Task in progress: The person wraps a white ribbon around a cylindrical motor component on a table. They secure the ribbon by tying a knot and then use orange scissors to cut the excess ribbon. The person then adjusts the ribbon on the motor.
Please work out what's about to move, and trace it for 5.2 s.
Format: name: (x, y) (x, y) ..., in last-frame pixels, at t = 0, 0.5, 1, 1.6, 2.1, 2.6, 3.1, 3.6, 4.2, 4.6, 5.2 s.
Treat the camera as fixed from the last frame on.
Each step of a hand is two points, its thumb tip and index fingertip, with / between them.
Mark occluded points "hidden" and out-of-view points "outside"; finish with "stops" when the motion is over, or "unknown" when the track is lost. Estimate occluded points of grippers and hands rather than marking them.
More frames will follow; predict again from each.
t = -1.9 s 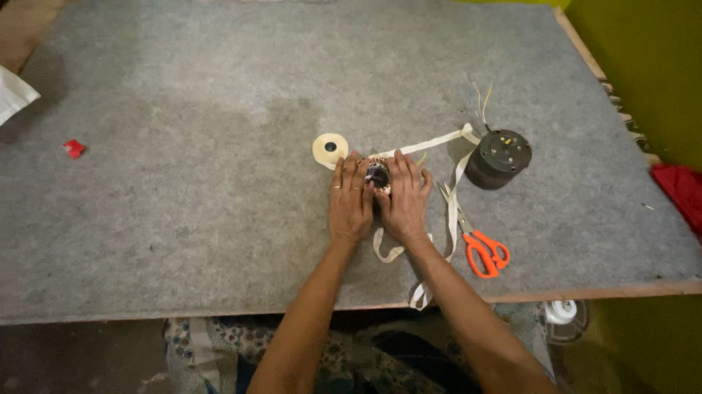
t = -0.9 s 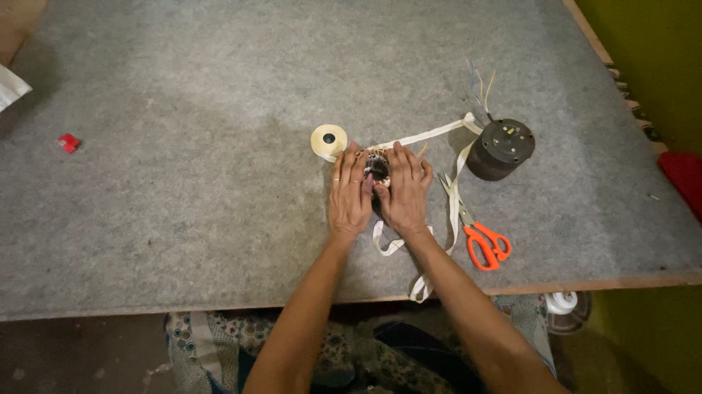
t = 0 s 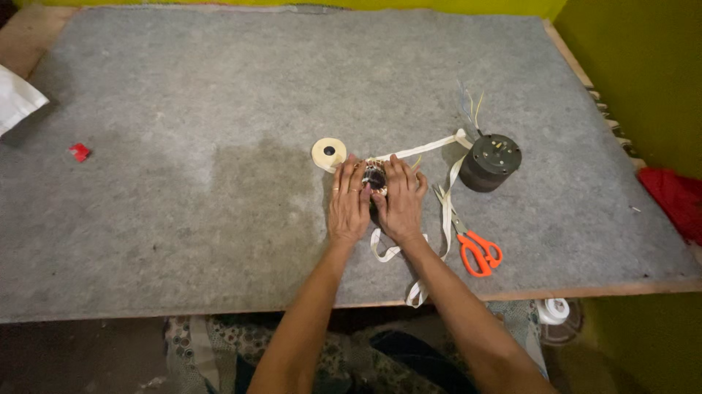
left hand: (368, 185)/(362, 161) (363, 190)/(355, 165) (361, 190)/(354, 166) (363, 182)/(353, 174) (362, 177)/(354, 171) (365, 176)/(355, 172) (362, 177)/(355, 173) (361, 177)/(353, 172) (362, 180)/(353, 175) (362, 176)/(359, 170) (357, 184)/(353, 164)
right hand: (372, 190)/(388, 161) (372, 194)/(387, 163) (373, 196)/(386, 165) (367, 213)/(384, 162) (360, 213)/(385, 158) (364, 213)/(389, 157) (361, 213)/(386, 158) (362, 213)/(386, 158) (366, 218)/(385, 159) (364, 210)/(383, 160) (371, 216)/(381, 159)

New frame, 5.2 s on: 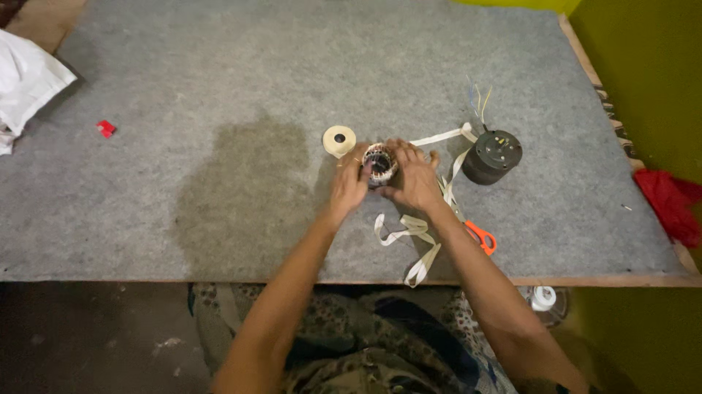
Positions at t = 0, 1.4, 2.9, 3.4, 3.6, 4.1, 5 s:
left hand: (368, 165)/(365, 145) (378, 225)/(376, 214) (385, 225)/(380, 217) stops
right hand: (380, 195)/(392, 142) (387, 235)/(393, 230) (389, 226)/(400, 225) stops

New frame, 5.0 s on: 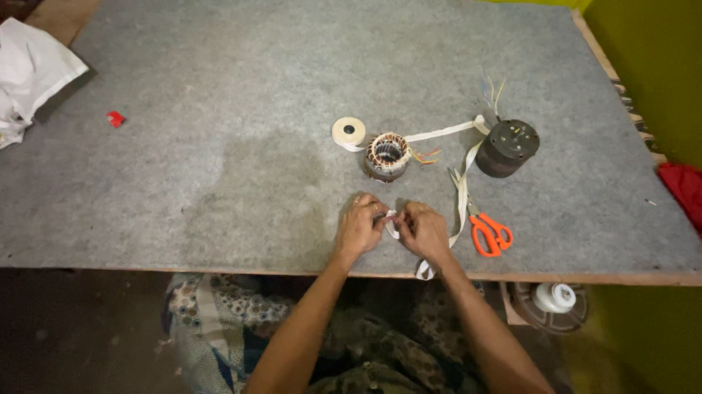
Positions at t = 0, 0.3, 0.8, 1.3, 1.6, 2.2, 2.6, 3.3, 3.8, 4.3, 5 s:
left hand: (389, 219)/(385, 212) (388, 219)/(386, 211) (385, 219)/(385, 211) (385, 216)/(384, 213) (382, 213)/(380, 210) (385, 207)/(378, 194) (384, 185)/(376, 141) (389, 197)/(376, 142) (390, 203)/(383, 130) (393, 199)/(384, 127) (395, 199)/(383, 129)
right hand: (396, 221)/(404, 219) (397, 220)/(405, 218) (395, 219)/(404, 217) (397, 220)/(406, 220) (396, 217)/(407, 218) (394, 209)/(407, 204) (389, 186)/(407, 146) (388, 183)/(405, 142) (389, 185)/(394, 128) stops

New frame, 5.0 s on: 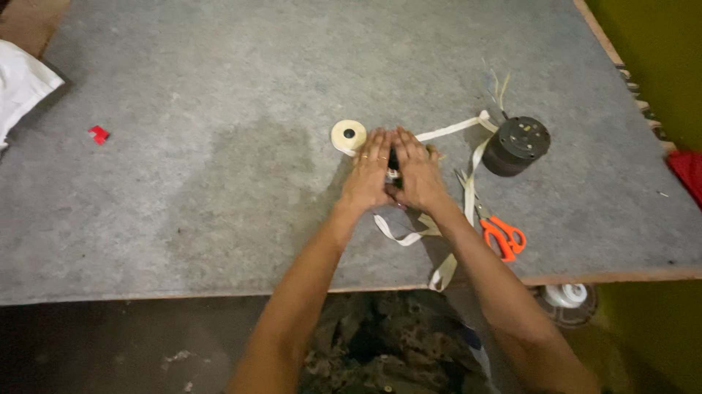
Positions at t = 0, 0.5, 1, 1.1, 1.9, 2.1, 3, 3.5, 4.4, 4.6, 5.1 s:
copper-wound motor stator: (393, 164) (392, 161) (390, 154) (390, 154) (391, 153) (392, 152) (391, 139) (390, 144) (392, 148) (398, 143) (398, 143)
left hand: (400, 206)/(386, 134) (399, 207)/(388, 134) (393, 187)/(384, 128) (392, 186)/(384, 127) (395, 184)/(384, 127) (397, 185)/(384, 129) (390, 175)/(375, 127) (395, 174)/(373, 130) (392, 168)/(367, 142) (376, 191)/(359, 183) (379, 229)/(370, 223)
right hand: (388, 189)/(397, 134) (390, 188)/(398, 134) (387, 182)/(395, 127) (387, 181)/(395, 126) (386, 184)/(395, 128) (386, 184)/(395, 129) (383, 183)/(393, 125) (381, 182)/(401, 127) (399, 237)/(409, 224) (398, 235)/(408, 224) (402, 223)/(407, 219)

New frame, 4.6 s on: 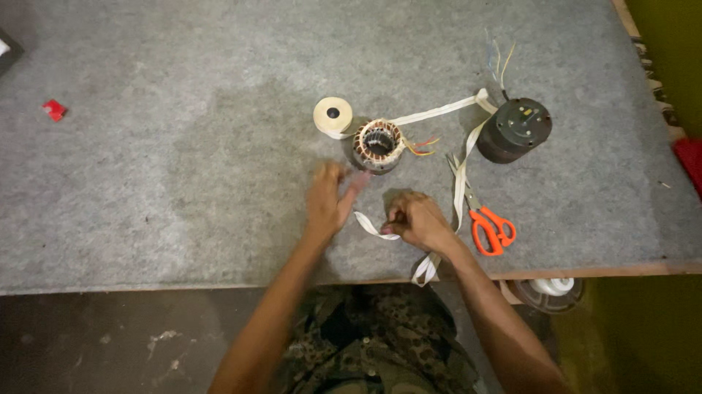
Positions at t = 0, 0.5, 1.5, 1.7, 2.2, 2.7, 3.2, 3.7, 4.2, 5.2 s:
white ribbon: (387, 235) (387, 232) (388, 199) (386, 200) stops
left hand: (363, 183)/(345, 174) (366, 223)/(356, 216) (385, 148)/(378, 144) (387, 145)/(383, 139) (380, 149)/(376, 137) (381, 147)/(378, 140) (383, 150)/(381, 140) (385, 153)/(383, 142) (387, 156)/(390, 143) (386, 151)/(390, 147)
right hand: (385, 230)/(396, 219) (390, 217)/(395, 213) (397, 160)/(405, 167) (394, 156)/(398, 163) (391, 155)/(394, 161) (397, 155)/(406, 159) (394, 155)/(400, 157) (396, 156)/(400, 159) (399, 156)/(403, 159) (396, 154)/(396, 161)

